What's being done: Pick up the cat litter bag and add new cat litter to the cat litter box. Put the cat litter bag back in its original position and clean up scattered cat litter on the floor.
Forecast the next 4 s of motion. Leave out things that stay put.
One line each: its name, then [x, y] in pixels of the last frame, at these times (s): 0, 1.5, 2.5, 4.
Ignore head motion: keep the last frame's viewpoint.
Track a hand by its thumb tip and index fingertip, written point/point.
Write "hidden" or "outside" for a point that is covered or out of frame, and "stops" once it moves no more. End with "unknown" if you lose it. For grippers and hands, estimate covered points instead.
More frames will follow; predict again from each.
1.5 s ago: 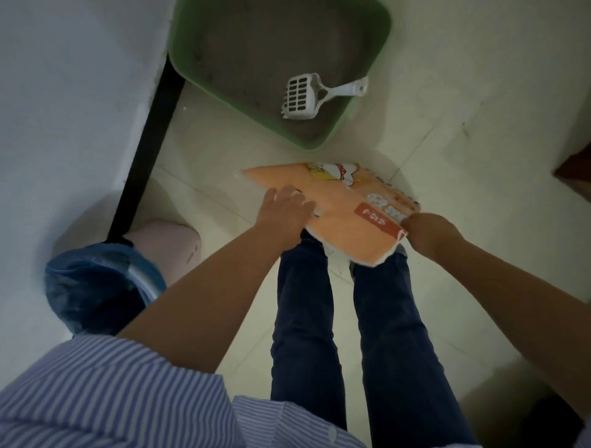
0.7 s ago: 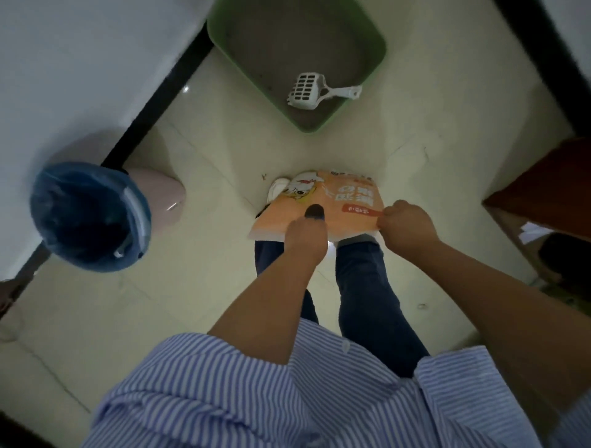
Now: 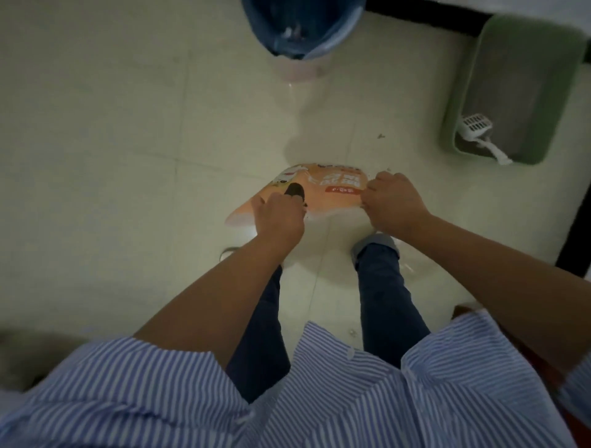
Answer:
orange cat litter bag: [312, 189] outside outside outside
left hand: [289, 208]/[294, 211] outside outside outside
right hand: [389, 235]/[383, 222] outside outside outside

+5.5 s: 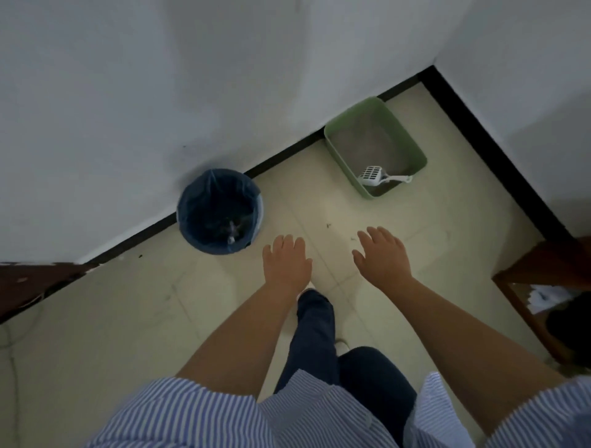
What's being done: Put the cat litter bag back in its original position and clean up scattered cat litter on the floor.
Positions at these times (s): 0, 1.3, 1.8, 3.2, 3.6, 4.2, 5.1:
left hand: [309, 253]/[299, 238] [308, 205]/[294, 200] [301, 206]/[291, 211] [276, 188]/[261, 184] [277, 187]/[262, 182] [284, 192]/[270, 191] [278, 195]/[265, 193]
right hand: [355, 248]/[359, 227] [324, 196]/[321, 183] [308, 198]/[309, 194] [300, 185]/[299, 180] [301, 183]/[299, 179] [305, 160]/[306, 148] [289, 171]/[285, 164]

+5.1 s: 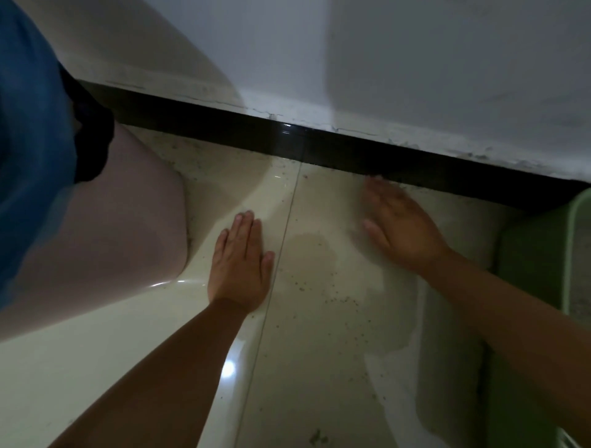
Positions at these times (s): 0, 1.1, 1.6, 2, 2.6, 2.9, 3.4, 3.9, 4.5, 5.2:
loose cat litter granules: [332, 300] [332, 300] [332, 300] [332, 300] [326, 323] [341, 306] [336, 334] [336, 334] [344, 379] [301, 363]
left hand: [269, 250]/[253, 211] [267, 250]/[254, 206] [262, 250]/[250, 207] [265, 251]/[256, 207] [283, 258]/[274, 219] [336, 352]/[325, 282] [273, 347]/[261, 309] [230, 395]/[196, 335] [332, 362]/[313, 325] [276, 387]/[246, 339]
right hand: [355, 216]/[363, 187] [346, 247]/[354, 231] [292, 236]/[292, 199] [287, 232]/[290, 206] [345, 318]/[339, 277] [351, 333]/[359, 306] [369, 353]/[372, 284] [344, 377]/[357, 323] [371, 391]/[383, 351] [306, 349]/[320, 293]

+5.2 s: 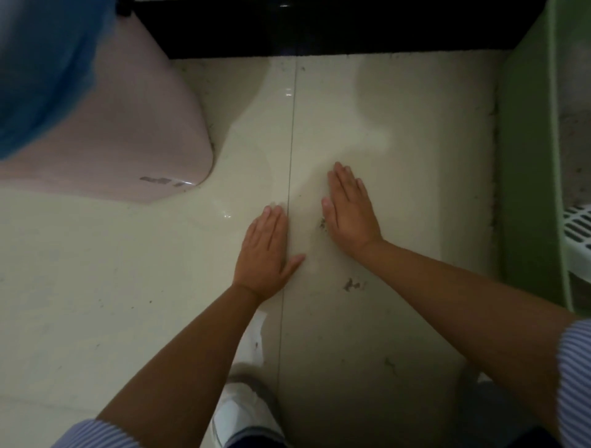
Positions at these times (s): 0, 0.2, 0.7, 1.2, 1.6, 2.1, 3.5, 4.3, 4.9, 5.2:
loose cat litter granules: [324, 224] [327, 222] [360, 236] [348, 230] [348, 230] [348, 230] [364, 231] [357, 230] [351, 229] [349, 233]
left hand: [305, 241]/[275, 223] [319, 257]/[285, 236] [377, 244]/[356, 216] [337, 245]/[308, 219] [380, 229]/[360, 204] [332, 254]/[320, 231] [344, 280]/[347, 257] [349, 243]/[344, 262] [307, 216]/[308, 211] [296, 226]/[300, 229]
right hand: [324, 196]/[332, 166] [333, 193]/[334, 162] [401, 187]/[405, 159] [390, 201]/[394, 182] [409, 202]/[398, 186] [412, 204]/[402, 198] [398, 201]/[394, 206] [397, 203]/[401, 213] [379, 241]/[370, 214] [356, 226]/[347, 218]

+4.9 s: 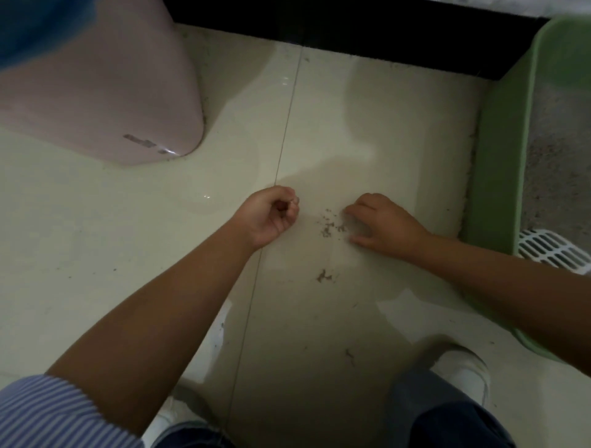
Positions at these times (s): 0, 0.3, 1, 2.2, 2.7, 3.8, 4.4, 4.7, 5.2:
loose cat litter granules: [331, 224] [328, 228] [251, 236] [270, 239] stops
left hand: [291, 204]/[293, 198] [278, 213]/[282, 216] [241, 208]/[278, 216] [273, 217]/[291, 226] [265, 218]/[286, 229] [268, 218]/[287, 226] [269, 218]/[289, 227] [269, 217]/[289, 226] [268, 219]/[285, 227]
right hand: [355, 239]/[350, 212] [335, 221]/[328, 213] [354, 271]/[342, 252] [329, 239]/[337, 246] [332, 234]/[337, 241] [341, 230]/[342, 224] [347, 227]/[351, 239] [365, 259]/[352, 242] [317, 198]/[320, 203]

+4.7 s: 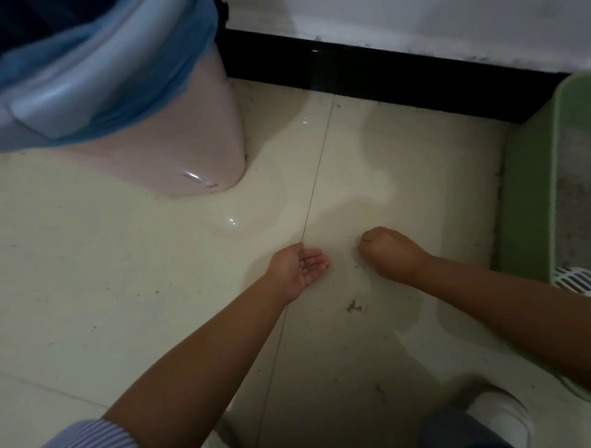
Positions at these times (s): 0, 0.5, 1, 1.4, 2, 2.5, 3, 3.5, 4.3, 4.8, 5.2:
loose cat litter granules: [304, 268] [302, 268] [298, 264] [312, 269] [316, 271] [323, 273] [309, 269] [296, 252] [316, 264] stops
left hand: [302, 246]/[323, 256] [302, 248]/[319, 257] [299, 243]/[312, 251] [313, 247]/[329, 256] [317, 249]/[332, 259] [326, 254]/[343, 263] [309, 250]/[325, 257] [297, 232]/[310, 236] [317, 247]/[334, 255] [303, 238]/[337, 256] [305, 243]/[336, 256]
right hand: [394, 291]/[382, 273] [349, 230]/[351, 234] [376, 273]/[392, 278] [372, 262]/[372, 253] [386, 261]/[391, 272] [354, 254]/[345, 246] [382, 260]/[375, 259] [362, 260]/[353, 246] [383, 291]/[375, 282] [381, 287]/[375, 273] [360, 246]/[355, 243]

